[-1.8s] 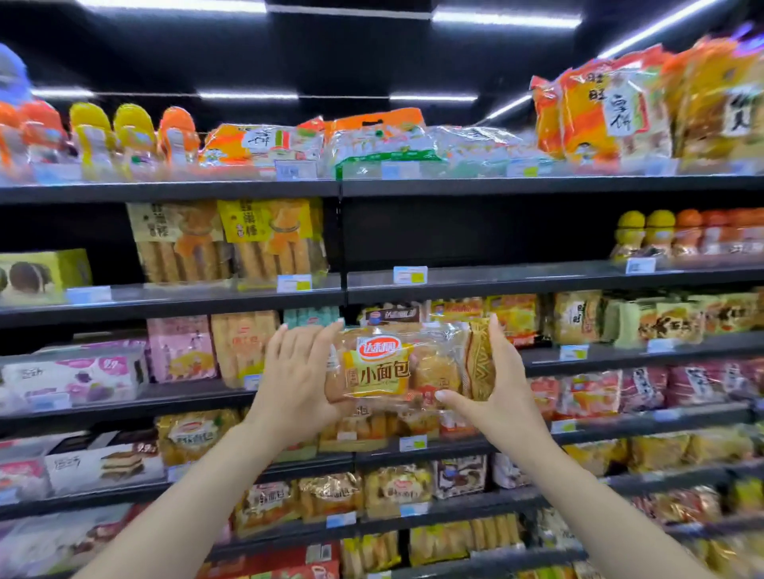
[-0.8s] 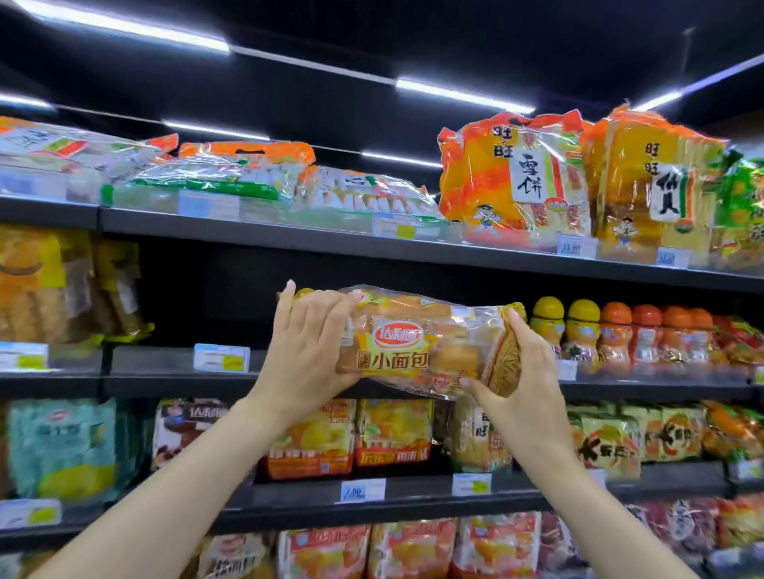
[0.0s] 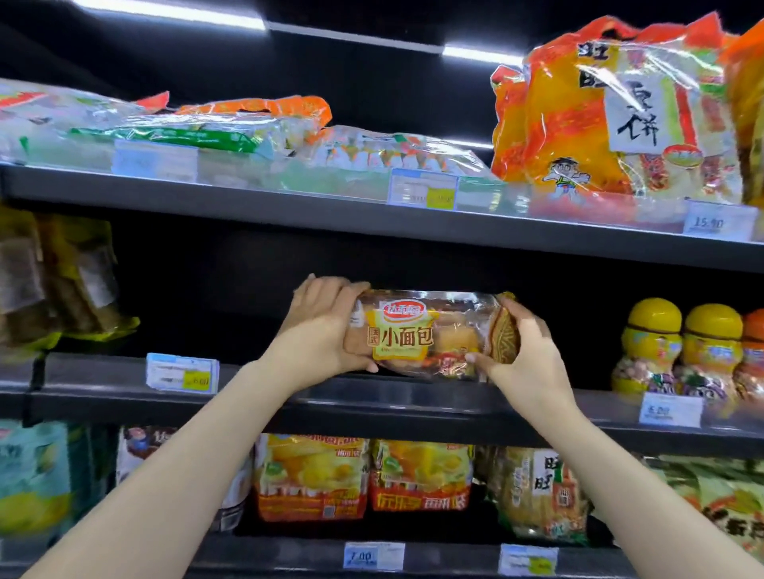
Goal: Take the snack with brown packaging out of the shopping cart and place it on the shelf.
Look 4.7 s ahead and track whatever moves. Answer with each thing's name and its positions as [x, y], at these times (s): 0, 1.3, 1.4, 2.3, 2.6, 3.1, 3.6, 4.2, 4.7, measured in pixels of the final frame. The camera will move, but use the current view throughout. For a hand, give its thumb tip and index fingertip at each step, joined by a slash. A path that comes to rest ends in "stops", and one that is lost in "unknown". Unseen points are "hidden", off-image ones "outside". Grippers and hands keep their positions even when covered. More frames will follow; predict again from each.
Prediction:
brown and gold mini bread pack: [424, 334] [438, 339] [443, 339] hidden hidden hidden hidden hidden hidden
left hand: [375, 371]/[360, 283] [383, 337]/[379, 295] [386, 347]/[373, 312] unknown
right hand: [467, 354]/[502, 295] [474, 359]/[475, 325] [476, 365]/[477, 334] unknown

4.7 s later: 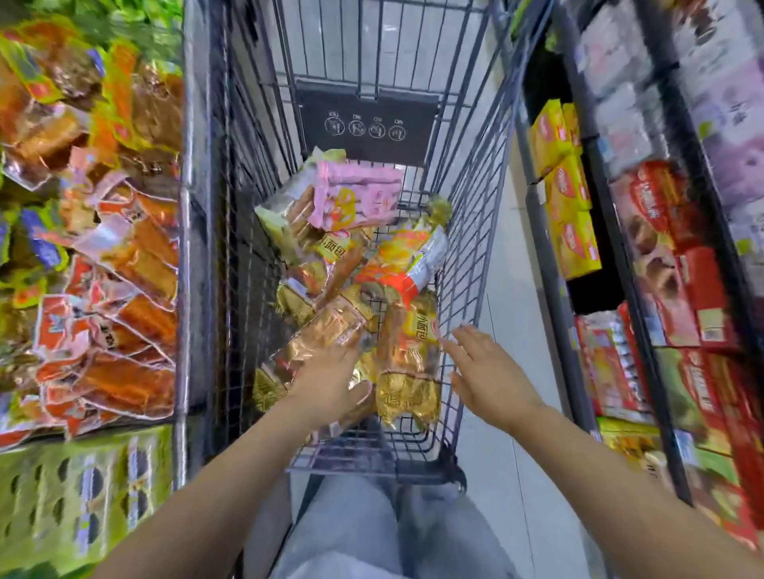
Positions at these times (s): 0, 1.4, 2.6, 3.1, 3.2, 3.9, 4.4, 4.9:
brown and gold mini bread pack: [408, 358] [375, 284] outside outside outside hidden hidden hidden
left hand: [372, 378]/[362, 337] [339, 327]/[352, 337] unknown
right hand: [462, 390]/[450, 350] [391, 296]/[400, 267] unknown

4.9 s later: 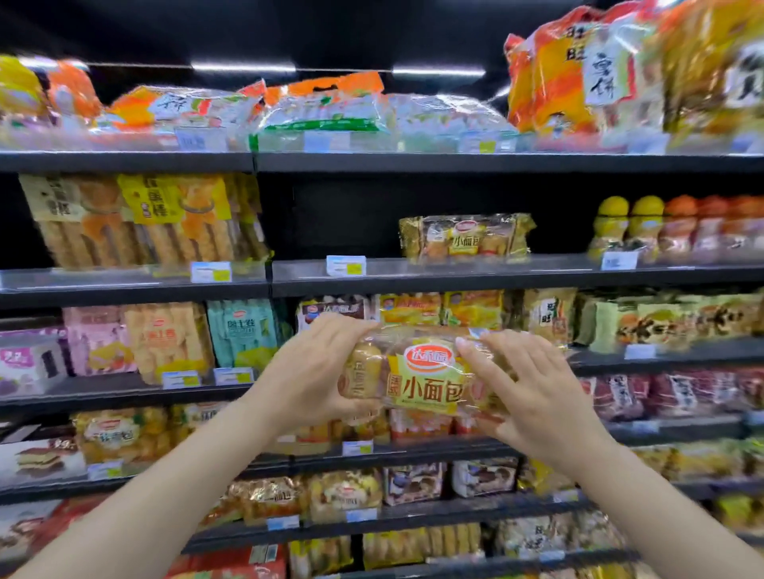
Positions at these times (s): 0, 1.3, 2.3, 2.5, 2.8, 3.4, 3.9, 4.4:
brown and gold mini bread pack: [424, 372] [466, 234] [480, 239] [488, 238] [488, 238] hidden hidden hidden
left hand: [383, 404]/[375, 320] [446, 244]/[435, 199] [459, 237]/[448, 211] [455, 263]/[442, 243] [418, 361]/[401, 342] outside unknown
right hand: [471, 411]/[465, 339] [485, 242]/[492, 206] [504, 246]/[504, 220] [498, 261]/[490, 239] [452, 339]/[435, 323] outside outside outside

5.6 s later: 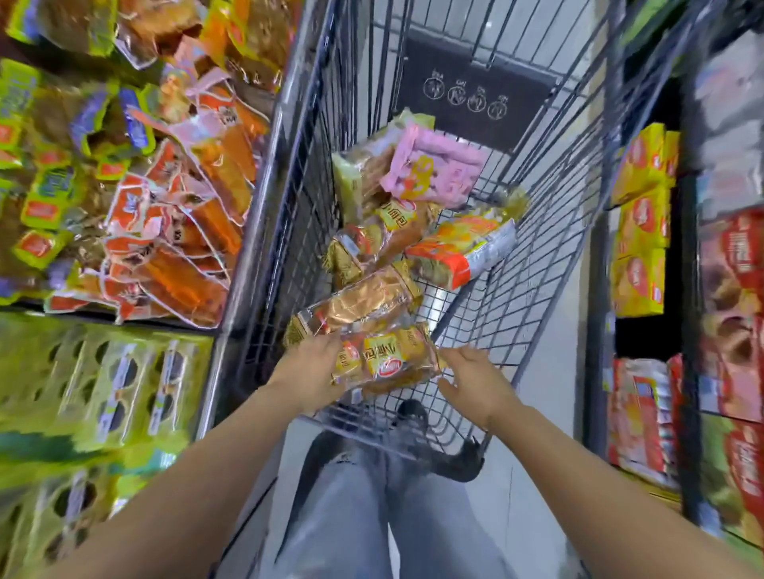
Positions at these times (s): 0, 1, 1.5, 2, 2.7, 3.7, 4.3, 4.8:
brown and gold mini bread pack: [376, 358] [369, 340] [574, 137] hidden hidden hidden hidden hidden
left hand: [347, 380]/[340, 333] [368, 365]/[349, 312] [524, 243]/[470, 100] unknown
right hand: [439, 374]/[435, 343] [430, 352]/[433, 337] [611, 173]/[570, 183] unknown

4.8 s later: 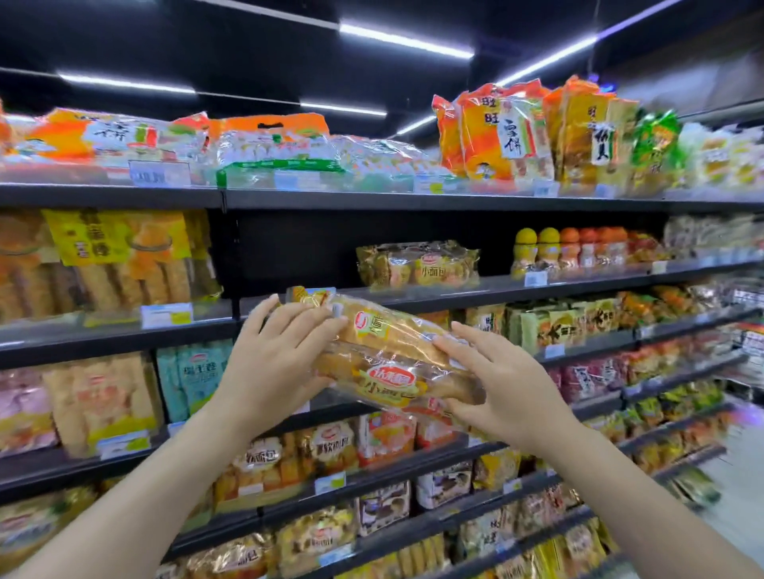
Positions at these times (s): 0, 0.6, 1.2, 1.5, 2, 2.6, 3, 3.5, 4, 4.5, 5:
brown and gold mini bread pack: [388, 356] [336, 258] [308, 267] [304, 274] [299, 276] [301, 274] [311, 272] [311, 272] hidden hidden hidden
left hand: [328, 384]/[335, 320] [297, 274]/[286, 239] [277, 288]/[265, 250] [274, 285]/[264, 244] [264, 281]/[257, 253] [269, 280]/[256, 253] [292, 269]/[282, 245] [316, 399]/[292, 379] outside unknown
right hand: [444, 401]/[439, 339] [387, 287]/[400, 245] [350, 272]/[355, 243] [346, 280]/[353, 245] [336, 280]/[341, 247] [346, 276]/[355, 247] [359, 268]/[360, 245] [355, 371]/[335, 355] outside unknown

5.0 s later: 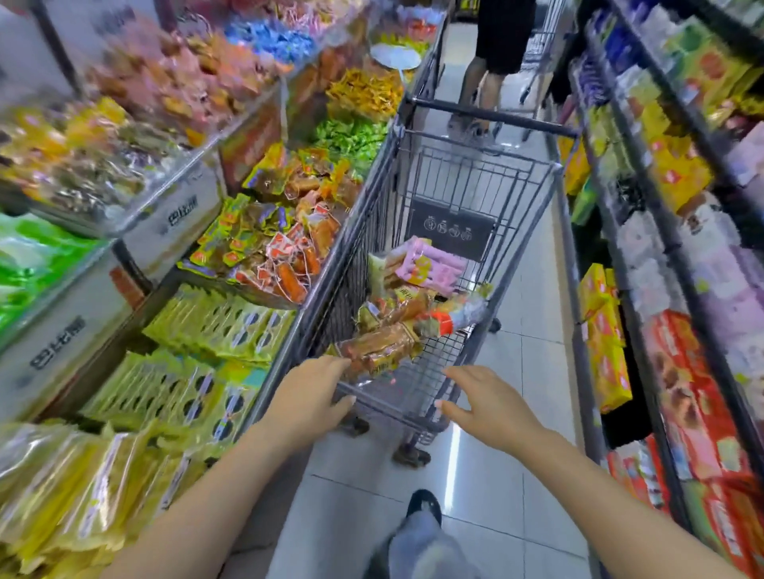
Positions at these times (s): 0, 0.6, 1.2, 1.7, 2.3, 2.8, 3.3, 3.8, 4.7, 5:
brown and gold mini bread pack: [376, 349] [376, 349] [378, 345] [385, 341] [416, 265] [508, 124] [689, 56] outside hidden hidden
left hand: [357, 393]/[352, 354] [358, 331]/[350, 318] [366, 357]/[352, 330] [380, 352]/[361, 333] [407, 279]/[388, 259] [498, 170]/[476, 127] [677, 42]/outside outside unknown
right hand: [436, 394]/[440, 360] [421, 321]/[425, 309] [410, 340]/[415, 333] [417, 341]/[424, 332] [456, 279]/[464, 270] [526, 136]/[546, 102] [701, 109]/outside outside unknown

